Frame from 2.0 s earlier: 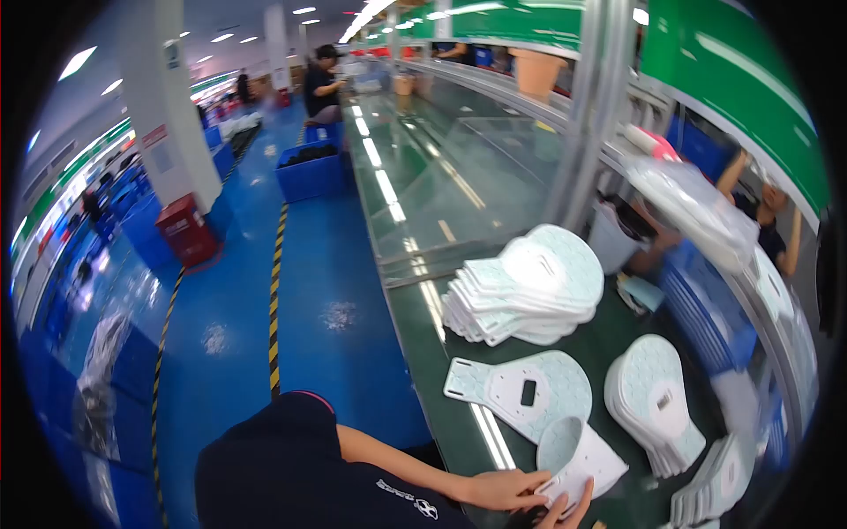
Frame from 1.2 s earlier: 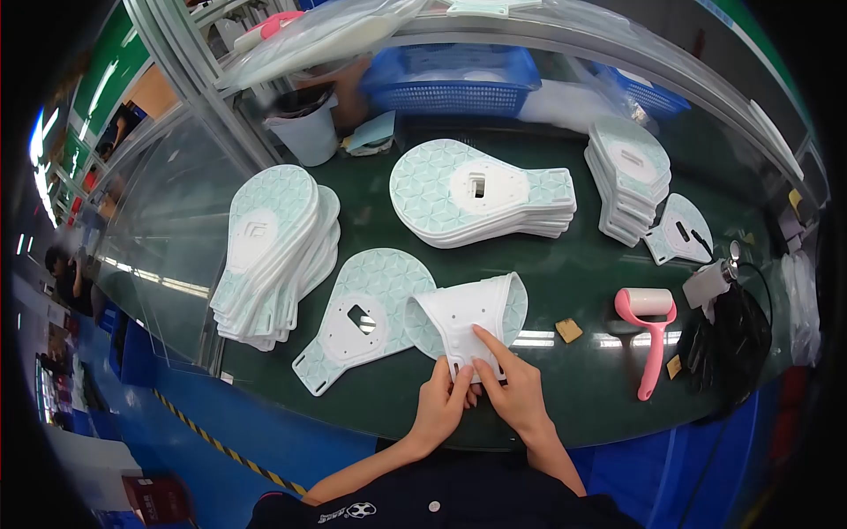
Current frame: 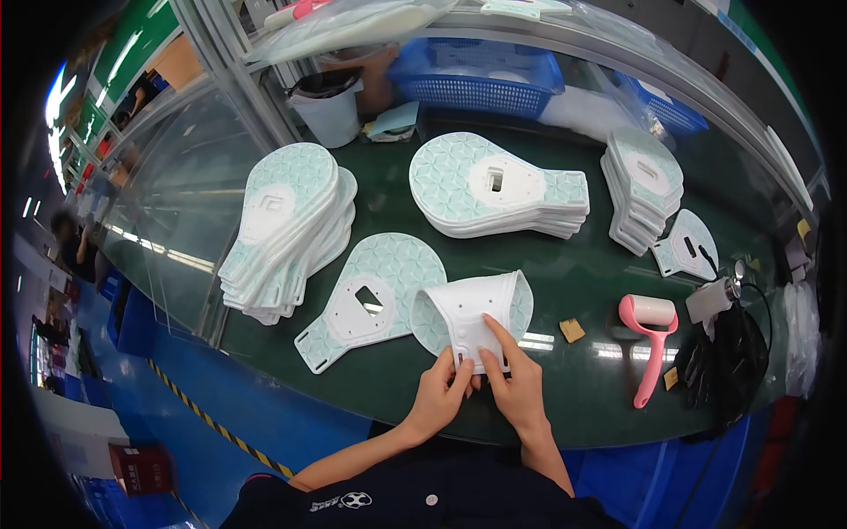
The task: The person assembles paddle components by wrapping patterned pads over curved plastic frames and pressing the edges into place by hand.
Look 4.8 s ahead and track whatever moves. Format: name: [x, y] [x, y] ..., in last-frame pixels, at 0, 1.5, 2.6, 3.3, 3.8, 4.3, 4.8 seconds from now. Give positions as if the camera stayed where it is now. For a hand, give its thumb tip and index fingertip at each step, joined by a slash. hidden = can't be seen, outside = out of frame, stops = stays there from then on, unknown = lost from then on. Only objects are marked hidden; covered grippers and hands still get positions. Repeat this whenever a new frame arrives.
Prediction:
white and mint patterned paddle-shaped pad: [472, 315] [476, 330] [477, 332] [476, 333] [485, 331] [490, 320] [486, 309]
left hand: [468, 370]/[469, 364] [448, 381]/[464, 368] [449, 401]/[468, 386] [449, 392]/[464, 380] [457, 381]/[464, 364] [488, 345]/[478, 333] [484, 339]/[480, 345]
right hand: [486, 353]/[491, 320] [503, 336]/[507, 304] [504, 336]/[507, 306] [506, 337]/[508, 307] [512, 334]/[514, 307] [498, 341]/[497, 316] [499, 332]/[502, 308]

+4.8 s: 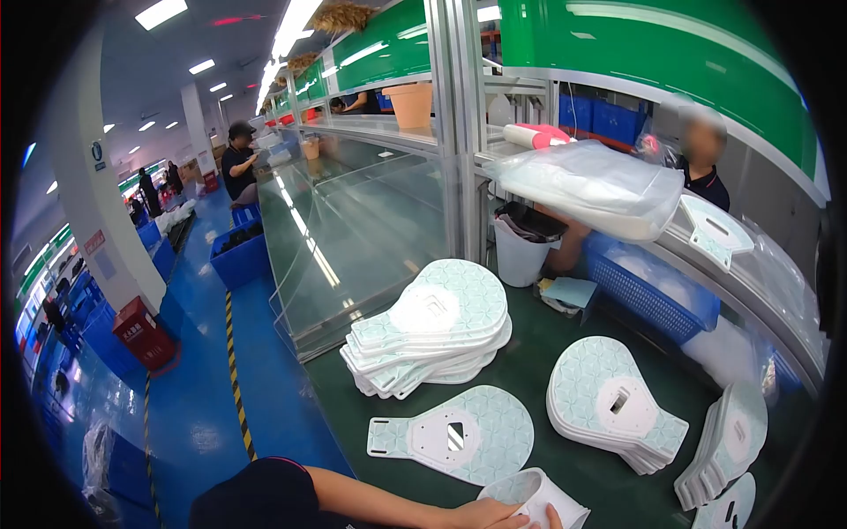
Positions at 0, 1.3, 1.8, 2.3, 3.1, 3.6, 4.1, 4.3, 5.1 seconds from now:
white and mint patterned paddle-shaped pad: [540, 501] [535, 507] [532, 509] [529, 509] [527, 517] [542, 523] [548, 528] [548, 528] [544, 496]
left hand: [519, 521]/[512, 521] [522, 516]/[528, 513] [523, 519]/[529, 515] [522, 515]/[526, 516] [516, 508]/[523, 515] [520, 522]/[533, 517] outside/[536, 518] outside/[536, 517] outside
right hand: [537, 526]/[553, 508] [531, 527]/[544, 509] [534, 527]/[545, 509] [532, 526]/[544, 508] [554, 528]/[572, 510] outside/[563, 510] outside/[595, 521] outside/[594, 520] [550, 515]/[564, 496]

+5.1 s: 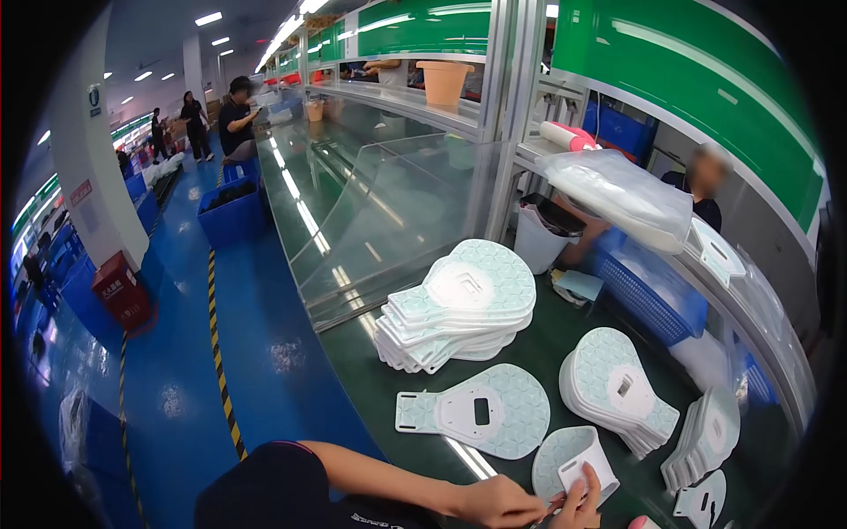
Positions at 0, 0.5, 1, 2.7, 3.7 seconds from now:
white and mint patterned paddle-shaped pad: [576, 464] [564, 466] [559, 485] [554, 476] [553, 474]
right hand: [579, 482]/[588, 466] [550, 490]/[563, 472] [560, 497]/[569, 475] [555, 482]/[565, 464] [557, 482]/[569, 465]

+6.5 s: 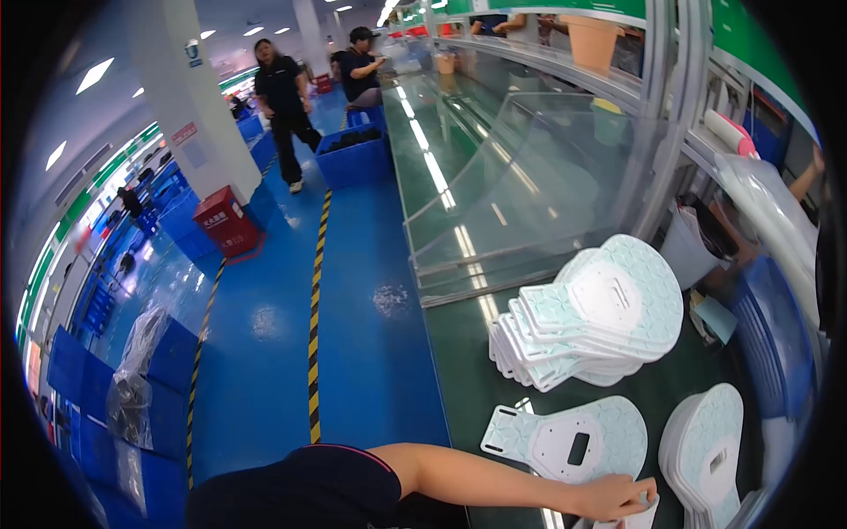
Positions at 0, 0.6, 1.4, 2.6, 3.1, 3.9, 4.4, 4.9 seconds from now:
white and mint patterned paddle-shaped pad: [633, 516] outside outside outside hidden hidden hidden hidden
left hand: [643, 511]/[644, 501] [640, 508]/[641, 504] [633, 509]/[622, 510] [629, 507]/[618, 513] [631, 504]/[616, 508] [611, 505]/[600, 505] [610, 463]/[603, 465] [666, 463]/[658, 465]
right hand: outside/[621, 523] outside/[615, 522] outside/[607, 520] outside/[611, 528] outside outside [580, 519]/[614, 503] [624, 510]/[651, 496]

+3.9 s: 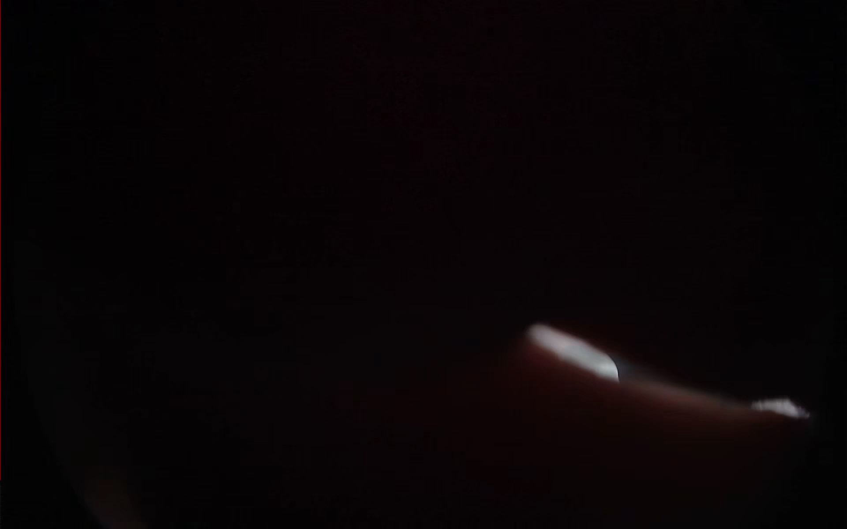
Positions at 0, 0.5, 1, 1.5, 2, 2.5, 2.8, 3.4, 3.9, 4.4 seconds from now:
left hand: [402, 463]/[401, 471] [370, 446]/[373, 453] [403, 417]/[405, 424] [407, 458]/[410, 464] stops
right hand: [420, 519]/[426, 497] [386, 481]/[397, 459] [412, 458]/[425, 440] [407, 503]/[420, 482] [405, 505]/[415, 484] [401, 502]/[410, 479] stops

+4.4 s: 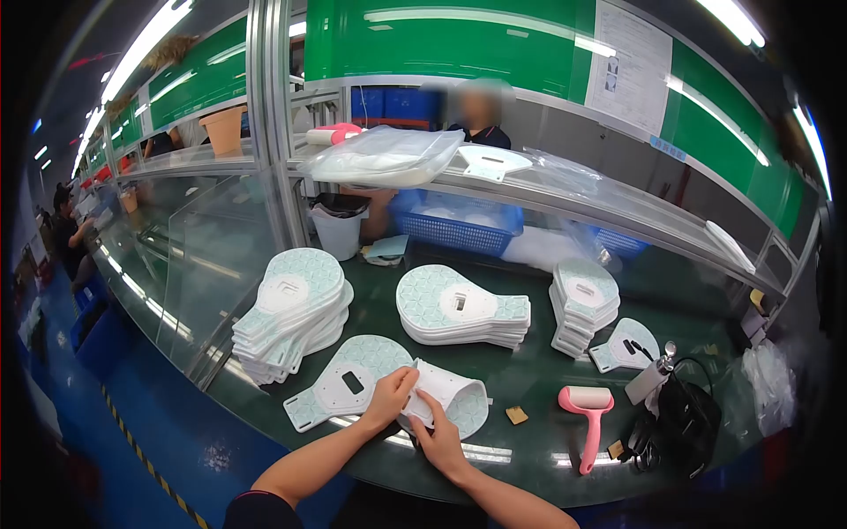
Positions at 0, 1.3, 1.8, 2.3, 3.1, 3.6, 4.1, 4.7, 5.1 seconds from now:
white and mint patterned paddle-shaped pad: [446, 397] [444, 398] [441, 398] [452, 414] [460, 435] [465, 446] [474, 449] [481, 453] [483, 454]
left hand: [416, 374]/[419, 380] [412, 373]/[417, 379] [418, 385]/[422, 384] [440, 446]/[440, 412] [450, 470]/[447, 429] [450, 483]/[447, 433] [455, 475]/[452, 436] [457, 487]/[458, 442] [457, 477]/[457, 440]
right hand: [412, 420]/[420, 394] [420, 417]/[439, 383] [435, 426]/[460, 388] [457, 443]/[485, 404] [472, 467]/[509, 419] [469, 478]/[512, 428] [467, 484]/[520, 440] [473, 487]/[526, 442] [471, 482]/[519, 446]

